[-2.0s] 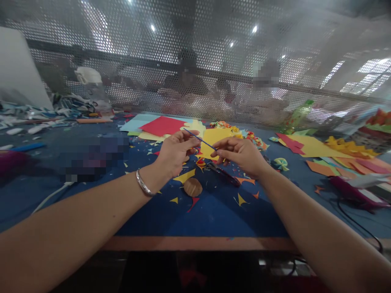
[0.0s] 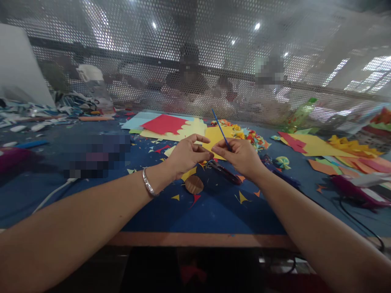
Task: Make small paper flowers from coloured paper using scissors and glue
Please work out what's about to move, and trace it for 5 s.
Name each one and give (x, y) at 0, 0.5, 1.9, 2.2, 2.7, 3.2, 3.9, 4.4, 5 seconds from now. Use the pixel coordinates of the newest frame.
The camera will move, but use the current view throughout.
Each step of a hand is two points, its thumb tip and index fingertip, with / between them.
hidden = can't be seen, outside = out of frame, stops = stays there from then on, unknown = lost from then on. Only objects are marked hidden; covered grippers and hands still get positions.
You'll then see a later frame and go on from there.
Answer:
thin blue stick: (221, 130) (225, 129) (225, 129) (225, 128) (222, 131) (208, 145) (211, 152) stops
left hand: (215, 157)/(210, 144) (215, 152)/(207, 142) (215, 157)/(211, 143) (214, 159)/(211, 145) (214, 155)/(210, 143) (205, 149)/(203, 146) (206, 141)/(205, 150) (211, 149)/(205, 152) (208, 150)/(206, 147)
right hand: (212, 148)/(213, 152) (214, 146)/(215, 151) (215, 148)/(216, 152) (215, 148)/(216, 153) (213, 148)/(215, 152) (214, 151)/(220, 163) (213, 155)/(218, 165) stops

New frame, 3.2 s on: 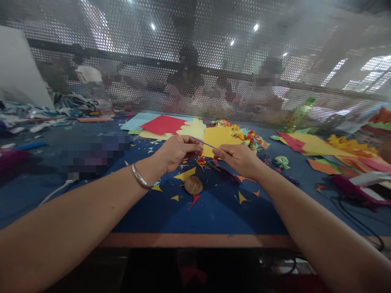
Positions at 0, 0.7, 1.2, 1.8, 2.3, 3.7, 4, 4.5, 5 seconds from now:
thin blue stick: (207, 145) (210, 152) (209, 152) (209, 151) (209, 155) stops
left hand: (204, 149)/(202, 146) (205, 142)/(204, 150) (210, 149)/(204, 152) (207, 150)/(205, 148) (205, 158)/(205, 153) (205, 157)/(205, 154) (205, 159)/(205, 155) (205, 160)/(205, 156) (203, 159)/(202, 157)
right hand: (213, 151)/(219, 163) (212, 155)/(217, 165) (212, 155)/(217, 166) (214, 153)/(215, 164) (214, 158)/(218, 166) stops

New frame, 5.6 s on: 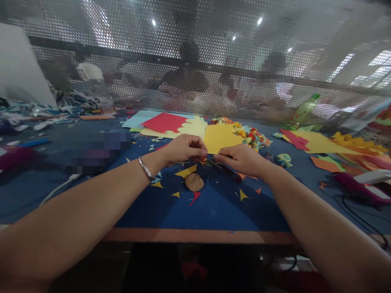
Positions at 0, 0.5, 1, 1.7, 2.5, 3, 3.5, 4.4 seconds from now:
thin blue stick: (211, 154) (212, 149) (219, 154) hidden hidden hidden hidden (215, 153)
left hand: (208, 155)/(205, 154) (196, 143)/(194, 143) (203, 146)/(205, 142) (213, 156)/(211, 139) (210, 161)/(216, 132) (211, 161)/(214, 134) (210, 160)/(213, 131) (203, 161)/(206, 162)
right hand: (216, 157)/(222, 165) (222, 154)/(229, 161) (230, 152)/(235, 156) (214, 154)/(213, 154) (214, 155)/(214, 154) (218, 156)/(215, 155) (216, 157)/(210, 154) (223, 171)/(222, 174)

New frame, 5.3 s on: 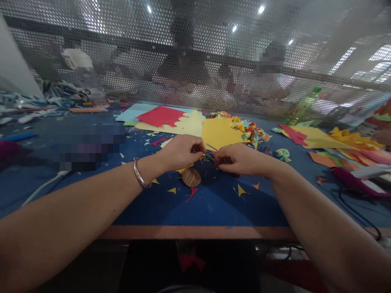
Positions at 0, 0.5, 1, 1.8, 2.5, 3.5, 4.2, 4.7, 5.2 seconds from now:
small yellow paper piece: (203, 154) (204, 154) (204, 154) (204, 154) (203, 154) (208, 146) (208, 145) stops
left hand: (201, 154)/(203, 155) (202, 155)/(203, 155) (201, 154)/(203, 155) (200, 155)/(203, 155) (201, 154)/(203, 154) (212, 156)/(206, 142) (211, 150)/(204, 142) stops
right hand: (222, 167)/(220, 169) (224, 169)/(219, 170) (223, 169)/(215, 170) (223, 170)/(216, 171) (220, 170)/(212, 172) (209, 147)/(211, 145) (210, 144)/(211, 144) stops

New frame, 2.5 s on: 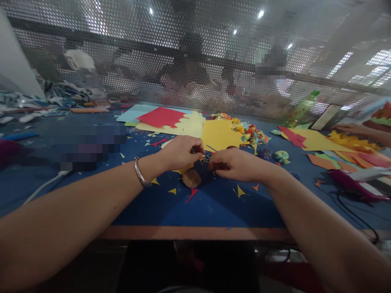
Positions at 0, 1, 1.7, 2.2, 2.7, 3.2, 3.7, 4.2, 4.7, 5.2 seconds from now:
small yellow paper piece: (203, 155) (208, 148) (208, 146) stops
left hand: (201, 155)/(203, 156) (212, 157)/(206, 144) (211, 151)/(204, 143) (212, 149)/(204, 141) (210, 149)/(204, 141) (211, 147)/(204, 138) (214, 152)/(207, 139) (213, 152)/(206, 143) (212, 148)/(205, 145) (211, 149)/(207, 145)
right hand: (220, 171)/(212, 173) (209, 148)/(211, 146) (210, 146)/(211, 146) stops

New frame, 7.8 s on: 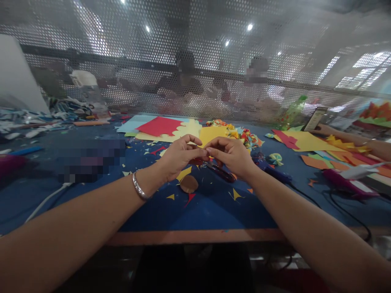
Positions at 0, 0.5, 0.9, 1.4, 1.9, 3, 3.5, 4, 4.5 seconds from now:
thin blue stick: hidden hidden (212, 156) (211, 146) (202, 151) (207, 141) stops
left hand: (208, 151)/(200, 144) (206, 155)/(199, 146) (200, 147)/(196, 145) (200, 148)/(197, 148) (199, 151)/(198, 149) (206, 157)/(202, 146) (206, 161)/(206, 148) stops
right hand: (206, 150)/(207, 151) (213, 144)/(212, 145) (225, 162)/(224, 162) (222, 154)/(223, 155) (214, 160)/(215, 160) (208, 156)/(207, 155) stops

